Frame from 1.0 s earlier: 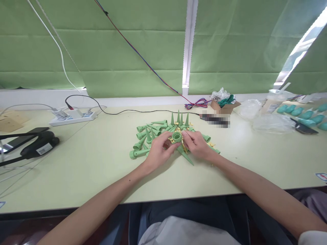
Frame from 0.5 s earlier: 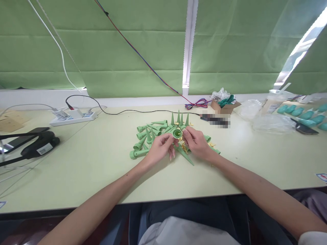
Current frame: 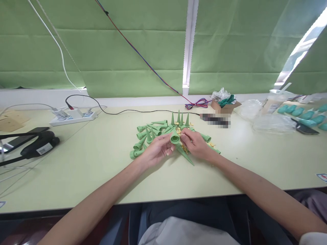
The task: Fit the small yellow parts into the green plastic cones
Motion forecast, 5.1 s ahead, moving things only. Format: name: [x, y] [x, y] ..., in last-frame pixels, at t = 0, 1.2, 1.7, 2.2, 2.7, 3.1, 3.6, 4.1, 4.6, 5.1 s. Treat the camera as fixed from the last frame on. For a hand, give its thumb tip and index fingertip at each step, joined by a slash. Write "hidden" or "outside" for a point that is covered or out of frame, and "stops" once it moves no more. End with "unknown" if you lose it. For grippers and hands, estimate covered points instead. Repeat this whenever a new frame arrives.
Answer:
left hand: [177, 135]/[177, 140] [177, 137]/[171, 135] [179, 138]/[172, 137] [179, 141]/[174, 140] [177, 145]/[178, 145] [178, 143]/[179, 141] [175, 136]/[173, 144] [175, 135]/[174, 143] [174, 133]/[174, 143] [173, 132]/[173, 145]
right hand: [180, 134]/[185, 142] [179, 136]/[183, 142] [179, 136]/[185, 142] [179, 135]/[187, 143] [181, 136]/[189, 144] [180, 133]/[188, 144] [178, 134]/[185, 145] [177, 136]/[186, 146] [177, 138]/[186, 146] [175, 143]/[182, 149]

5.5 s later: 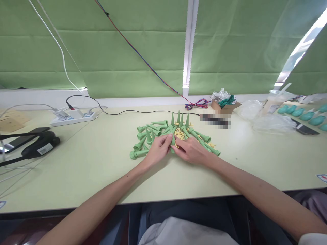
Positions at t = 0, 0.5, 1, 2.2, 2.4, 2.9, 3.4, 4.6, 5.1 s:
green plastic cone: [173, 142] [173, 142] [173, 142] [174, 145] [174, 143] [174, 143] [171, 144] [171, 156] [171, 156]
small yellow T-shaped valve: [177, 146] [176, 147] [176, 146] [176, 145] [176, 145] [176, 145] hidden [176, 155] [176, 155]
left hand: [174, 134]/[170, 148] [175, 135]/[171, 148] [174, 134]/[169, 148] [178, 136]/[176, 147] [177, 135]/[177, 147] [177, 134]/[177, 144] [177, 134]/[169, 141] [174, 142]/[174, 147] [174, 139]/[174, 142]
right hand: [174, 147]/[180, 151] [173, 147]/[178, 151] [170, 149]/[182, 151] [170, 151]/[182, 155] [170, 151]/[182, 155] [171, 149]/[183, 153] [179, 136]/[189, 144] [182, 139]/[182, 141] [184, 144]/[185, 145]

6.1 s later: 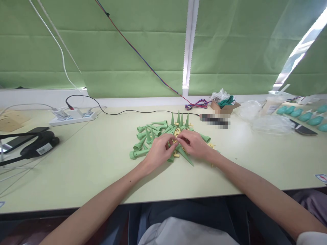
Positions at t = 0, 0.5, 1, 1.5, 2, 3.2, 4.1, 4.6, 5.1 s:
green plastic cone: [171, 158] [171, 158] [171, 158] [171, 158] [171, 158] [171, 158] [171, 151] [168, 140] [167, 135]
left hand: [175, 143]/[176, 143] [174, 142]/[175, 145] [175, 138]/[173, 141] [174, 134]/[172, 139] [174, 132]/[172, 138] [174, 133]/[172, 143] [175, 149]/[174, 151] [172, 140]/[173, 139] [170, 136]/[170, 133]
right hand: [178, 139]/[178, 143] [178, 139]/[178, 143] [180, 134]/[184, 143] [180, 135]/[184, 144] [175, 140]/[174, 137] [177, 137]/[175, 138] [180, 134]/[178, 135] stops

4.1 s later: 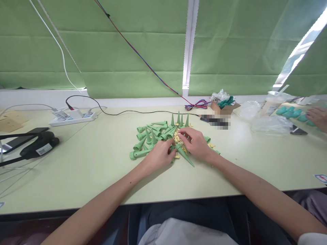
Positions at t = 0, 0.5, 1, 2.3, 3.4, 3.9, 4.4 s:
green plastic cone: [171, 151] [168, 141] [167, 136] [168, 132] stops
left hand: [175, 149]/[174, 151] [172, 141]/[173, 139] [170, 136]/[170, 133] [172, 133]/[169, 131] [177, 135]/[174, 140] [178, 136]/[176, 138] [178, 137]/[177, 138]

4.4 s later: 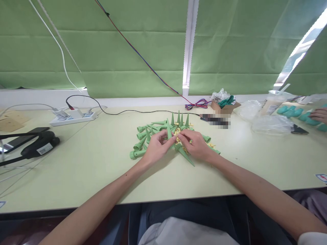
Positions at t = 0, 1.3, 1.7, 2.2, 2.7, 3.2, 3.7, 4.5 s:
right hand: [179, 135]/[180, 141] [180, 133]/[186, 146] [178, 137]/[177, 136] [178, 137]/[178, 141] [179, 135]/[185, 145] [180, 133]/[185, 143] [179, 137]/[178, 139] [179, 134]/[186, 145]

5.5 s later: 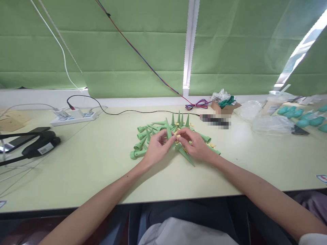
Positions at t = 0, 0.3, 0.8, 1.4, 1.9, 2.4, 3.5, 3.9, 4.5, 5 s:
green plastic cone: [169, 131] [170, 132] [171, 133] [172, 133] [169, 132] [171, 133] [173, 142] [173, 143] stops
left hand: [177, 136]/[175, 139] [177, 137]/[174, 140] [179, 138]/[177, 140] [179, 139]/[177, 141] [177, 136]/[175, 140] [178, 138]/[176, 141] [180, 142]/[176, 145] [177, 143]/[180, 140] stops
right hand: [179, 137]/[177, 138] [178, 137]/[179, 140] [180, 135]/[186, 144] [180, 134]/[186, 145] [179, 137]/[178, 140] [179, 136]/[181, 143] [181, 134]/[188, 143] [181, 135]/[185, 142] [182, 137]/[185, 145] [181, 138]/[188, 146]

